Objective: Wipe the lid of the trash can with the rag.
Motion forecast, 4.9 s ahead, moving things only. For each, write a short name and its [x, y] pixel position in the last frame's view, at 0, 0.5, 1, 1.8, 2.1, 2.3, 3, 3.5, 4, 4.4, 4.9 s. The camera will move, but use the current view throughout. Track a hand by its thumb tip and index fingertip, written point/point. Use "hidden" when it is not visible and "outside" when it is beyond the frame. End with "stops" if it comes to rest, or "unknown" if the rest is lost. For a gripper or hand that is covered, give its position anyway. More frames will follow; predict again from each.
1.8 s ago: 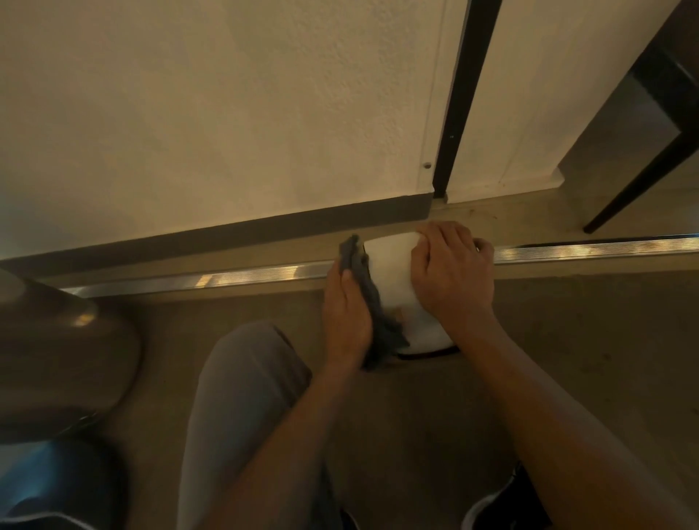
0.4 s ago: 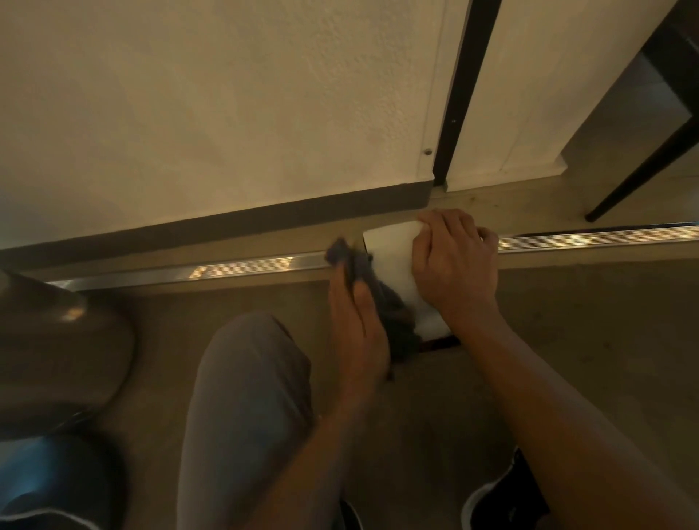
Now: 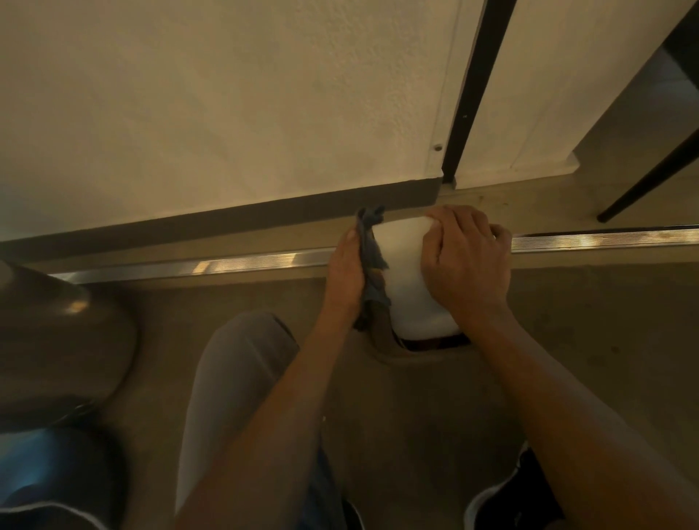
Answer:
dark gray rag: [370, 266] [381, 267] [399, 260] [395, 256] [390, 282] [394, 268] [446, 315] [399, 325] [435, 343] [407, 297] [395, 243]
left hand: [351, 233]/[355, 231] [352, 238]/[364, 234] [373, 231]/[369, 215] [373, 221]/[373, 212] [400, 298]/[366, 276] [367, 242]/[354, 225] [492, 332]/[459, 319] [406, 351]/[387, 331] [450, 362]/[425, 344] [403, 302]/[363, 288] [376, 203]/[378, 213]
right hand: [437, 229]/[435, 217] [434, 229]/[433, 217] [434, 228]/[434, 218] [429, 226]/[429, 224] [427, 227]/[431, 229] [427, 230]/[429, 229] [423, 230]/[419, 224] [428, 229]/[420, 222] [424, 230]/[417, 220] [423, 229]/[411, 216] [423, 234]/[421, 223]

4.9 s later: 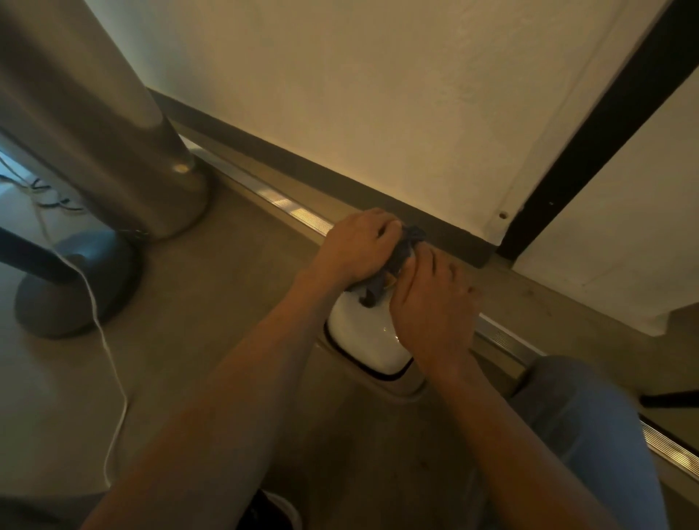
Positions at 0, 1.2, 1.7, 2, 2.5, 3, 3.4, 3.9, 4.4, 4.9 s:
dark gray rag: [391, 262] [371, 253] [369, 255] [384, 265] [382, 261] [370, 260] [358, 268] [373, 265] stops
left hand: [394, 218]/[397, 230] [382, 210]/[374, 234] [363, 216]/[366, 239] [370, 235]/[371, 231] [375, 215]/[376, 225] [367, 220]/[376, 223] [351, 227]/[363, 224] [378, 219]/[386, 227] [406, 228]/[415, 238] [397, 224]/[410, 224]
right hand: [409, 267]/[421, 260] [408, 263]/[418, 259] [410, 262]/[419, 257] [408, 267]/[419, 259] [410, 264]/[417, 265] [410, 264]/[416, 264] [411, 261]/[416, 257] [411, 261]/[419, 258] [412, 265]/[431, 262] [424, 281]/[442, 273]

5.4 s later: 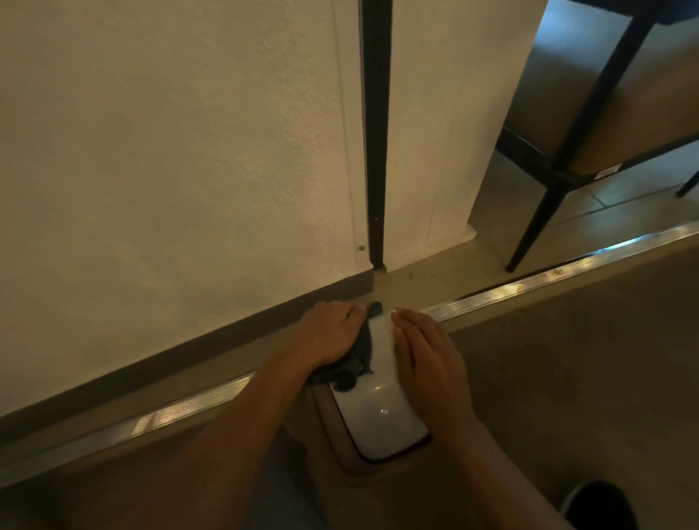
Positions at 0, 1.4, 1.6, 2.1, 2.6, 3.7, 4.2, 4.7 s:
dark gray rag: [355, 352] [371, 360] [385, 365] [364, 366] [385, 334] [444, 359] [456, 382] [449, 364]
left hand: [362, 302]/[362, 324] [371, 319]/[357, 306] [378, 307]/[369, 304] [344, 332]/[330, 300] [353, 334]/[348, 322] [374, 332]/[361, 324] stops
right hand: [400, 335]/[397, 318] [417, 330]/[410, 325] [443, 323]/[428, 324] [357, 329]/[354, 315] [395, 289]/[390, 303] [454, 340]/[437, 331] [468, 377]/[462, 359] [461, 369]/[457, 348]

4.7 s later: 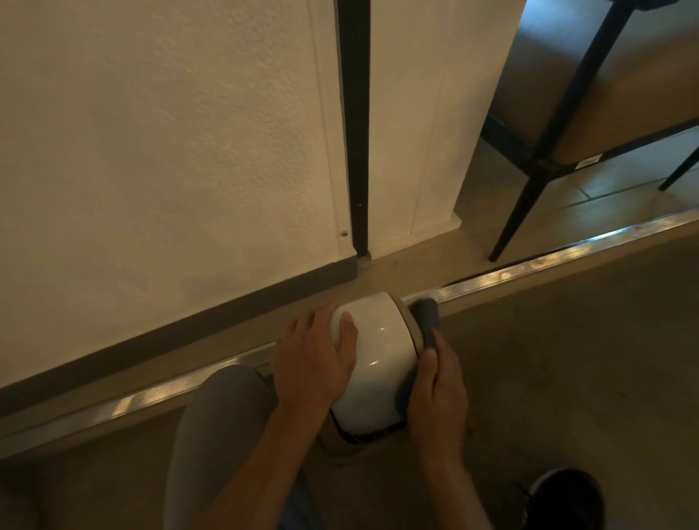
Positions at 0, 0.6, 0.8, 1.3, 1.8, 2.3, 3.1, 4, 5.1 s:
dark gray rag: [422, 348] [416, 330] [431, 358] [405, 311] [382, 311] [409, 350] [401, 374] [387, 358] [396, 328]
left hand: [346, 316]/[336, 307] [349, 319]/[336, 310] [348, 318]/[336, 308] [346, 317]/[336, 309] [338, 313]/[333, 311] [335, 311]/[333, 307] [335, 306]/[335, 304] [337, 309]/[336, 309] [339, 318]/[329, 310]
right hand: [432, 352]/[431, 332] [415, 343]/[425, 316] [421, 376]/[437, 345] [395, 354]/[402, 318] [373, 305]/[367, 287] [408, 359]/[414, 325] [423, 331]/[419, 314] [398, 293]/[396, 292] [388, 336]/[392, 307]

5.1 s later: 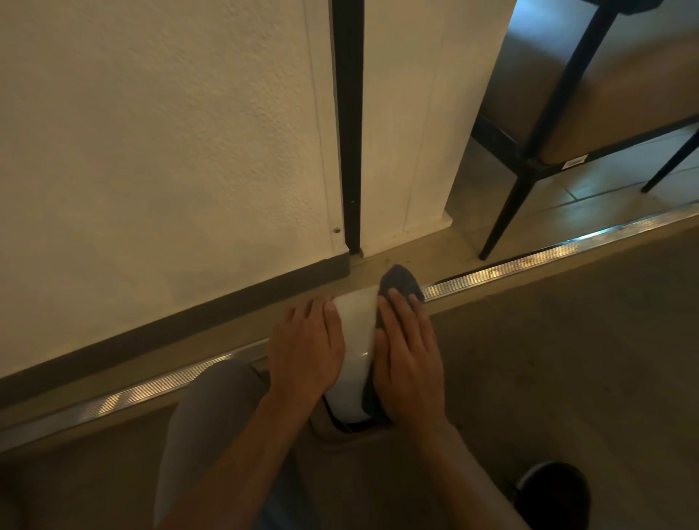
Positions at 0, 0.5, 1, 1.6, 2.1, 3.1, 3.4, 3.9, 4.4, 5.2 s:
dark gray rag: [389, 322] [371, 335] [397, 351] [394, 359] [396, 332] [375, 352] [386, 342] [383, 339] [392, 331] [373, 342]
left hand: [332, 313]/[323, 306] [332, 320]/[325, 304] [330, 302]/[328, 298] [330, 302]/[329, 297] [328, 305]/[328, 301] [331, 304]/[337, 309] stops
right hand: [381, 330]/[385, 302] [364, 306]/[359, 292] [408, 301]/[402, 286] [404, 318]/[404, 295] [389, 346]/[392, 314] [345, 294]/[339, 292] [368, 280]/[368, 291] [381, 308]/[376, 293] [372, 278]/[361, 285] [352, 310]/[351, 295]

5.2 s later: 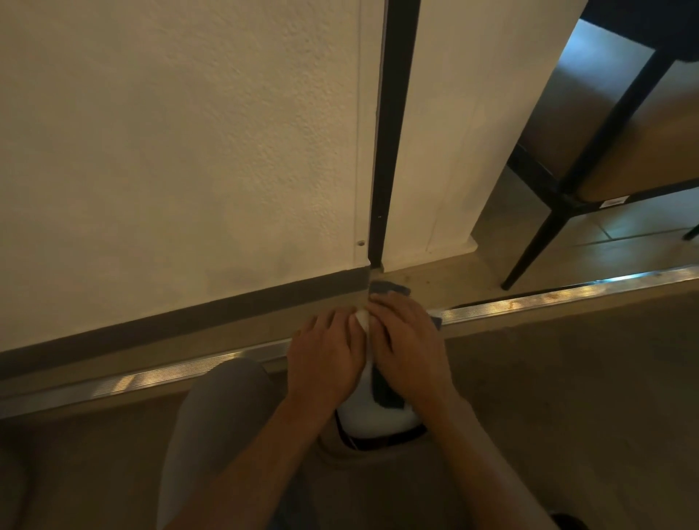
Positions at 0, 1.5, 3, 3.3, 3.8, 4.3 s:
dark gray rag: [386, 361] [421, 380] [410, 324] [385, 353] [390, 364] [406, 348]
left hand: [358, 321]/[352, 320] [354, 318]/[353, 311] [344, 316]/[351, 313] [343, 316]/[351, 314] [350, 322]/[351, 312] [352, 325]/[345, 311]
right hand: [369, 326]/[370, 310] [427, 365]/[436, 336] [366, 348]/[370, 327] [376, 295]/[381, 311] [387, 307]/[387, 304] [390, 374]/[393, 328]

